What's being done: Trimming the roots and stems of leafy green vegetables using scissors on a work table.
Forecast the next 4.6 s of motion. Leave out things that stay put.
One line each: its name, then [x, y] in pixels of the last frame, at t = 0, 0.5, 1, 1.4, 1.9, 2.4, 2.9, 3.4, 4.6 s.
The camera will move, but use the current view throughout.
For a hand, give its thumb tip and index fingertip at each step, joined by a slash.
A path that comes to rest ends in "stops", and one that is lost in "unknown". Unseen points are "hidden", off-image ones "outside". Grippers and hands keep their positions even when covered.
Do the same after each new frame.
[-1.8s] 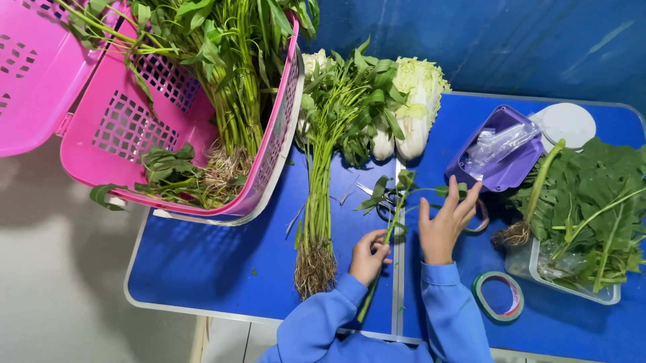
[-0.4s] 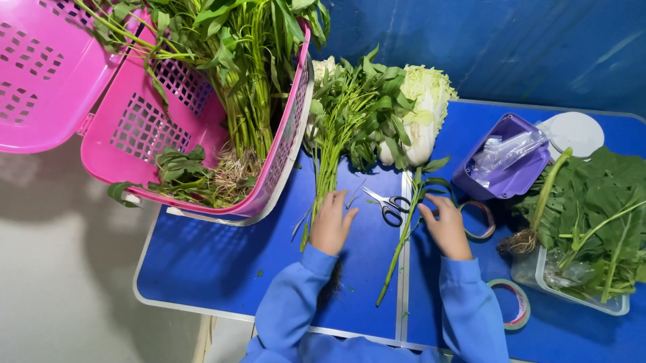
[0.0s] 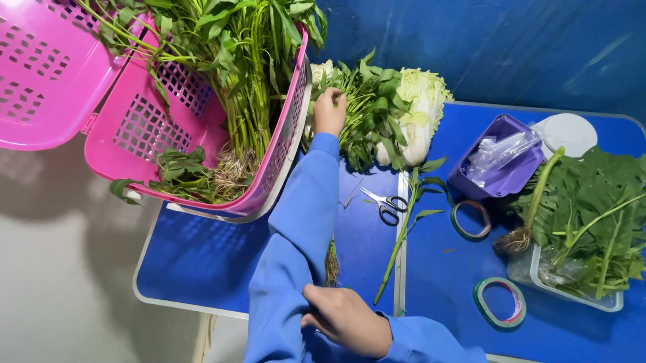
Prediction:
single water spinach stalk with roots: hidden hidden hidden hidden hidden hidden [328, 182] [339, 180] [410, 216]
left hand: [341, 96]/[342, 93] [322, 71]/[325, 71] [464, 314]/[442, 296] [457, 310]/[441, 296] [433, 354]/[453, 357] outside/[416, 361] [404, 335]/[389, 321] [402, 322]/[396, 306] [399, 266]/[408, 267]
right hand: [296, 320]/[316, 307] outside [392, 138]/[390, 142] [410, 126]/[405, 129] [405, 126]/[399, 128] [368, 131]/[366, 132] [322, 164]/[333, 171] [343, 157]/[337, 153] [418, 197]/[408, 184]

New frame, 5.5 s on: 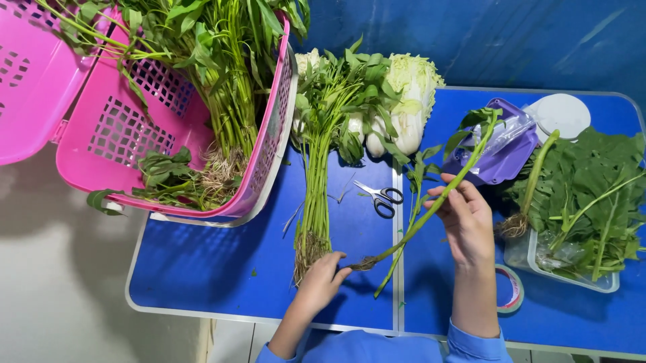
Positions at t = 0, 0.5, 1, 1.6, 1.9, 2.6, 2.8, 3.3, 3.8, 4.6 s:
single water spinach stalk with roots: [434, 208] [541, 207] [394, 212] [391, 231] [401, 239] [394, 241] [393, 240] [397, 235] [402, 218] [405, 225]
left hand: [350, 268]/[345, 256] [340, 268]/[334, 256] [356, 235]/[356, 224] [391, 230]/[392, 227] [402, 257]/[401, 240] [381, 220]/[379, 212] [382, 217]/[380, 211] [381, 212]/[371, 211] [410, 240]/[419, 219] [397, 211]/[393, 215]
right hand: [450, 191]/[445, 178] [552, 194]/[549, 174] [395, 214]/[389, 200] [399, 237]/[395, 223] [403, 231]/[410, 219] [400, 247]/[401, 239] [393, 248]/[395, 238] [403, 237]/[417, 216] [415, 219]/[420, 207] [411, 210]/[404, 203]

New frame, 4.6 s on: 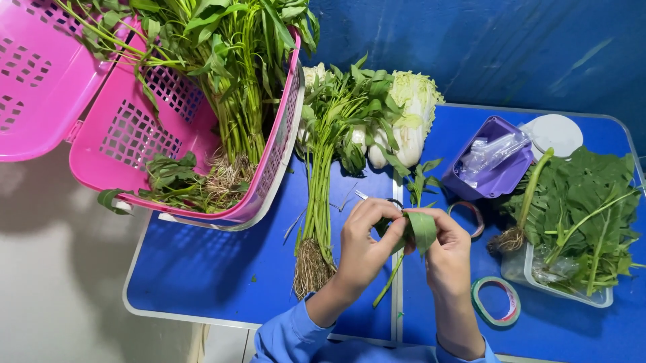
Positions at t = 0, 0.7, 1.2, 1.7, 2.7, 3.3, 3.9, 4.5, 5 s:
single water spinach stalk with roots: [407, 234] [404, 224] [402, 209] [402, 209] [402, 209] [402, 209] [399, 210] stops
left hand: [403, 217]/[400, 221] [394, 214]/[388, 192] [408, 352]/[439, 293] [294, 293]/[266, 238] [343, 224]/[339, 194] [379, 244]/[373, 222] [373, 247]/[373, 244] [374, 254]/[373, 247] [373, 255]/[372, 252]
right hand: [416, 217]/[408, 210] [433, 200]/[429, 199] [473, 323]/[457, 279] [606, 309]/[580, 278] [457, 203]/[450, 198] [418, 196]/[418, 195] [419, 169]/[429, 166] [418, 162]/[422, 160] [413, 155]/[414, 154]

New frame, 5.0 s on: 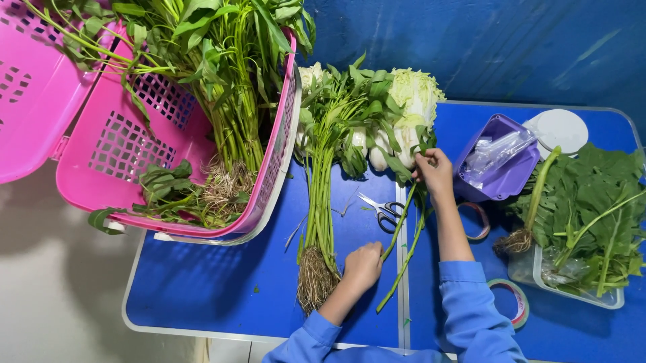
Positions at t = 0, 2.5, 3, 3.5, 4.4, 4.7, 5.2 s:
right hand: [418, 157]/[419, 155] [395, 182]/[394, 182] [394, 184]/[394, 183] [396, 183]/[397, 188] [411, 172]/[409, 174] [433, 156]/[428, 158] [426, 152]/[429, 144]

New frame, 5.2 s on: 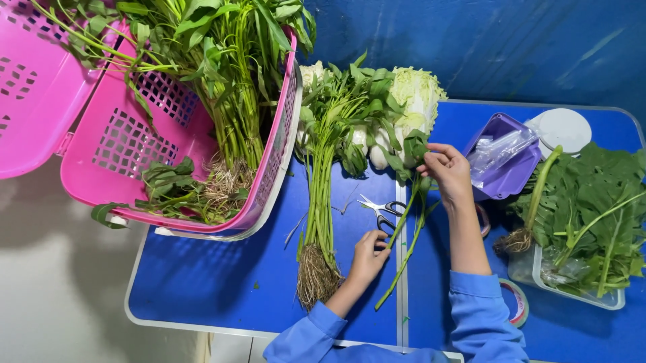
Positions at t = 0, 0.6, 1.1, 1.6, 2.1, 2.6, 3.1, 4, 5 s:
rootless water spinach stalk: [417, 232] [417, 232] [417, 232] [417, 232] [417, 232] [417, 232] [417, 232] [417, 232] [395, 235]
single water spinach stalk with roots: [405, 214] [408, 216] [410, 219] [410, 216] [411, 217] [397, 214] [395, 217] [397, 218] [392, 228]
left hand: [388, 251]/[387, 238] [388, 253]/[388, 239] [394, 259]/[397, 242] [391, 256]/[393, 240] [388, 253]/[392, 241] [383, 249]/[384, 235] [375, 255]/[381, 240] [378, 265]/[382, 249] [388, 266]/[392, 261]
right hand: [426, 155]/[429, 147] [418, 184]/[420, 186] [408, 176]/[415, 178] [422, 171]/[420, 173] [433, 178]/[436, 173] [415, 188]/[398, 191] [423, 164]/[413, 169] [422, 179]/[422, 180] [407, 227]/[410, 224]

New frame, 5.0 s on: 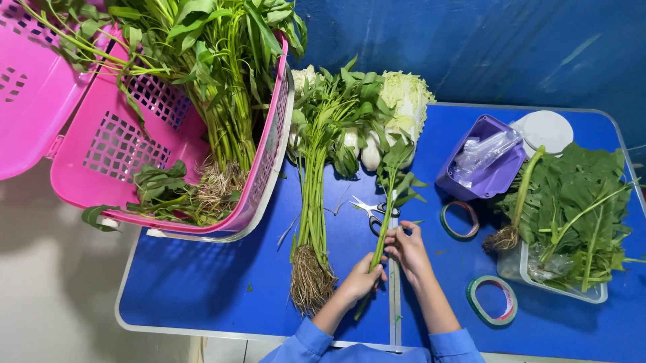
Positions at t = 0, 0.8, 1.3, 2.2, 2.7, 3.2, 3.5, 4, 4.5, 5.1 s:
rootless water spinach stalk: [386, 234] [387, 233] [393, 228] [394, 201] [394, 198] [396, 201] [396, 201] stops
single water spinach stalk with roots: [384, 228] [384, 234] [389, 232] [387, 211] [386, 210] [390, 210] [391, 212] stops
left hand: [380, 266]/[385, 261] [382, 267]/[390, 260] [394, 263]/[391, 257] [394, 253]/[397, 251] [386, 254]/[379, 239] [385, 255]/[386, 252] [383, 257]/[384, 251] [377, 257]/[377, 245] [317, 219]/[304, 213] [319, 217]/[321, 211]
right hand: [398, 227]/[401, 224] [464, 187]/[469, 173] [405, 198]/[388, 210] [389, 237]/[394, 245] [389, 246]/[387, 240] [389, 251]/[386, 246] [388, 254]/[389, 241] [387, 255]/[391, 254] [386, 256]/[389, 255] [390, 252]/[399, 247]

